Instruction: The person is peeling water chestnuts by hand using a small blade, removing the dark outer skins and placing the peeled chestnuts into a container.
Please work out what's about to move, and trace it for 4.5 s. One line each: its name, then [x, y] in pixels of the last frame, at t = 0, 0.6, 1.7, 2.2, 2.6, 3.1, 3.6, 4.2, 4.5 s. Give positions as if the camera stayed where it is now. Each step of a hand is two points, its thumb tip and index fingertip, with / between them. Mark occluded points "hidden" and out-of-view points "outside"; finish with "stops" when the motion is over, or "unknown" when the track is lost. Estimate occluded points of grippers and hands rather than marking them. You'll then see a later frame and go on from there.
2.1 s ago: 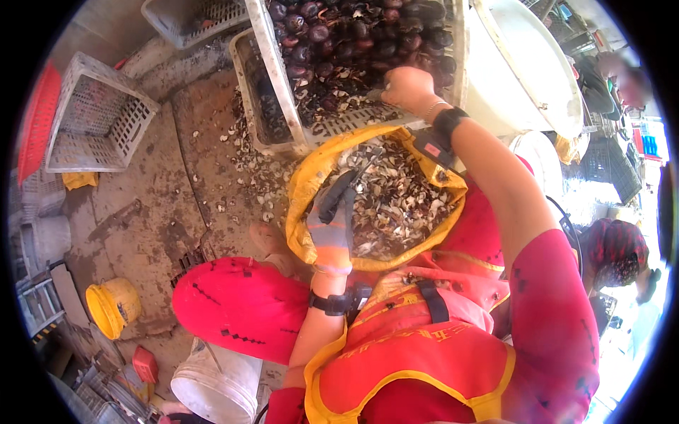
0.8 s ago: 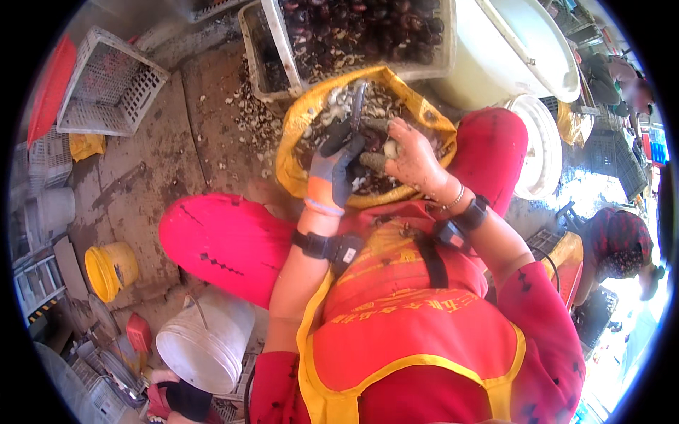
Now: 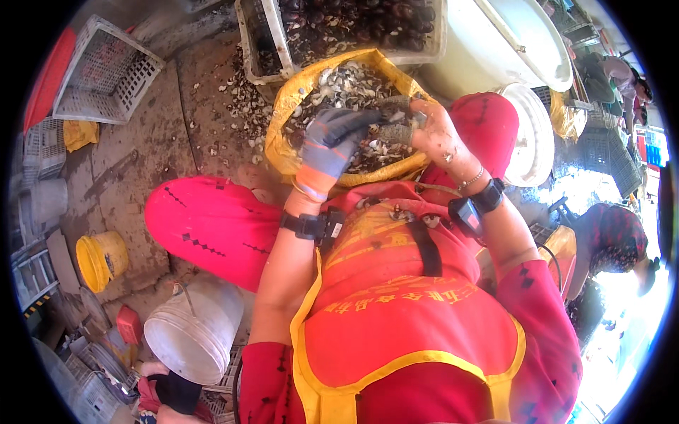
small peeling knife: [380, 114] [382, 116] [408, 132] [367, 105] [371, 114] [370, 116] [385, 126] [377, 124] [376, 125]
handful of water chestnuts: [399, 118] [393, 125] [396, 122] [406, 110] [406, 114] [409, 117] [409, 159] [407, 118] [400, 116]
left hand: [356, 126]/[365, 110] [357, 128]/[368, 115] [361, 134]/[384, 121] [342, 122]/[352, 107] [347, 130]/[360, 114] [340, 132]/[359, 117] [361, 146]/[376, 134] [349, 137]/[355, 123] [358, 141]/[364, 128]
right hand: [393, 131]/[391, 114] [386, 136]/[380, 120] [397, 141]/[393, 120] [394, 124]/[398, 100] [404, 125]/[410, 102] [400, 125]/[402, 104] [419, 165]/[404, 154] [409, 134]/[414, 108] [408, 131]/[410, 108]

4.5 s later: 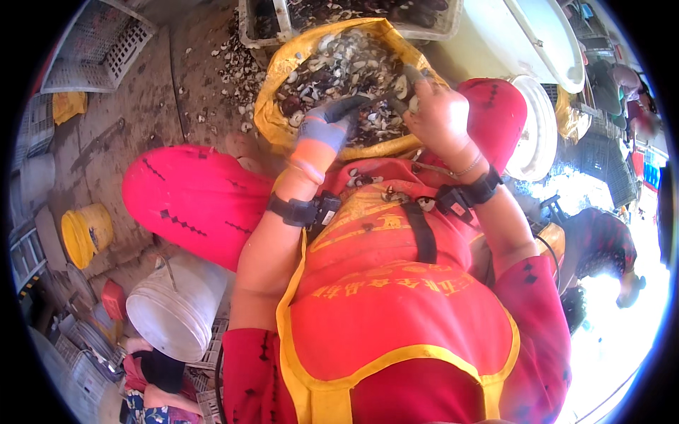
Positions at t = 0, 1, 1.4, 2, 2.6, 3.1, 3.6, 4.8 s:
small peeling knife: [377, 99] [377, 107] [376, 102] [378, 88] [388, 79] [346, 64] [344, 64] [380, 100]
handful of water chestnuts: [404, 91] [411, 117] [414, 109] [399, 109] [391, 119] [404, 100] [406, 96] [370, 137]
left hand: [356, 113]/[364, 100] [335, 113]/[364, 101] [339, 113]/[365, 99] [358, 107]/[365, 90] [371, 109]/[369, 78] [338, 88]/[345, 76] [341, 91]/[347, 76] [354, 104]/[358, 92]
right hand: [410, 108]/[415, 84] [417, 125]/[405, 117] [425, 122]/[418, 115] [402, 125]/[391, 110] [399, 99]/[371, 104] [391, 117]/[388, 93] [394, 111]/[390, 85] [371, 137]/[372, 119]

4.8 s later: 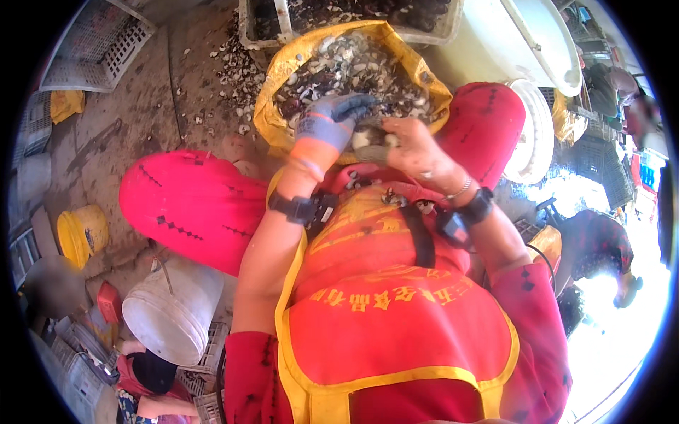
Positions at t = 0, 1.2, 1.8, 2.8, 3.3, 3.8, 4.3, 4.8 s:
small peeling knife: [380, 102] [382, 82] [365, 68] [402, 97] [405, 95] [408, 105] [362, 75] [382, 79]
handful of water chestnuts: [370, 139] [398, 103] [405, 95] [406, 130] [399, 133] [395, 135] [394, 125] [392, 124]
left hand: [354, 106]/[358, 93] [340, 104]/[367, 88] [334, 94]/[346, 71] [359, 104]/[380, 89] [371, 109]/[394, 90] [368, 113]/[393, 100] [346, 98]/[352, 78] [357, 100]/[368, 82]
right hand: [371, 139]/[371, 121] [391, 124]/[390, 89] [405, 96]/[394, 84] [414, 97]/[403, 90] [419, 99]/[399, 92] [416, 106]/[400, 106] [407, 102]/[395, 93] [408, 101]/[395, 96]

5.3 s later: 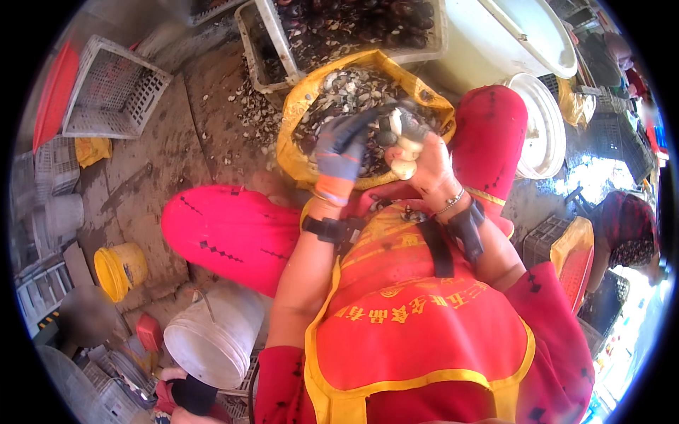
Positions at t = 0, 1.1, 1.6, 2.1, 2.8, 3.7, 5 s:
small peeling knife: [393, 105] [371, 104] [360, 110] [384, 119] [388, 119] [372, 117] [356, 95]
left hand: [364, 132]/[372, 115] [358, 125]/[362, 110] [346, 125]/[351, 111] [369, 131]/[372, 118] [371, 134]/[374, 120] [354, 129]/[352, 116] [353, 118]/[352, 106]
right hand: [414, 123]/[394, 119] [411, 116]/[399, 114] [405, 127]/[399, 120] [411, 129]/[396, 124] [404, 131]/[387, 130] outside [366, 137]/[364, 103]

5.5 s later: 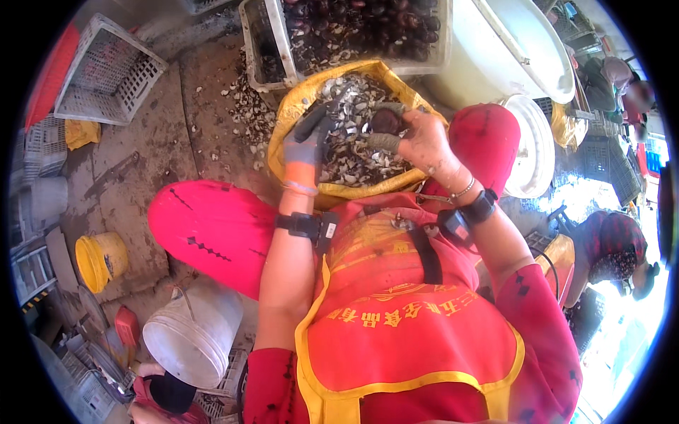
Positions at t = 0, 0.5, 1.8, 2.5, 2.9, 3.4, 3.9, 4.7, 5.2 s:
small peeling knife: [336, 103] [365, 115] [343, 102] [383, 120] [378, 111] [375, 127] [372, 120] [375, 124] [396, 136]
handful of water chestnuts: [387, 123] [400, 125] [403, 149] [392, 157] [384, 151] [409, 138] [400, 139] [364, 174] [388, 147]
left hand: [337, 124]/[338, 112] [350, 131]/[356, 116] [330, 128]/[334, 109] [361, 144]/[363, 127] [369, 141]/[368, 126] [360, 141]/[366, 128] [351, 133]/[357, 124] [356, 140]/[359, 130] [356, 146]/[375, 134]
right hand: [372, 141]/[379, 118] [390, 146]/[390, 132] [390, 167]/[387, 134] [383, 174]/[378, 154] [383, 162]/[385, 141] [400, 153]/[396, 132] [394, 159]/[392, 134] [361, 193]/[356, 172] [392, 159]/[381, 132]

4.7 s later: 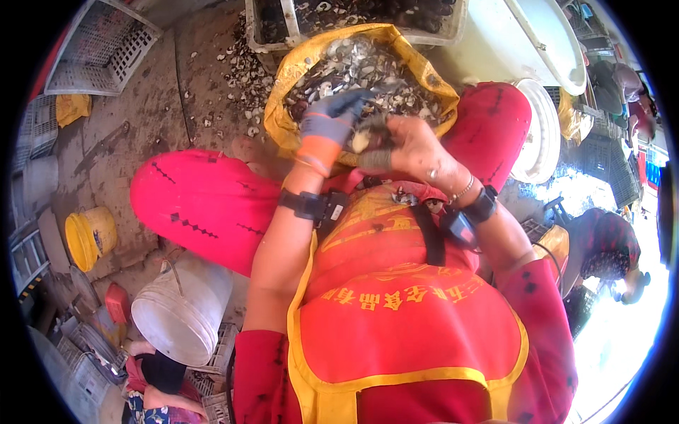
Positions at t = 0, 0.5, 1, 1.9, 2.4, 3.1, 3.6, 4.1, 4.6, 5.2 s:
small peeling knife: [382, 89] [406, 102] [412, 106] [358, 82] [408, 107] [405, 97] [403, 102] [403, 100] [410, 102] [381, 88]
handful of water chestnuts: [369, 140] [398, 112] [402, 116] [413, 106] [401, 120] [409, 114] [403, 115] [398, 113] [400, 114] [397, 105]
left hand: [360, 104]/[364, 95] [363, 109]/[384, 97] [361, 111]/[380, 97] [338, 94]/[343, 82] [363, 107]/[383, 95] [369, 113]/[389, 97] [371, 111]/[383, 96] [369, 110]/[383, 96] [365, 106]/[378, 93] [357, 103]/[363, 88]
right hand: [365, 160]/[360, 137] [403, 125]/[391, 96] [406, 139]/[400, 101] [413, 124]/[404, 95] [414, 123]/[399, 104] [422, 103]/[412, 93] [419, 104]/[402, 96] [418, 107]/[406, 96] [414, 103]/[405, 88] [413, 106]/[403, 94]

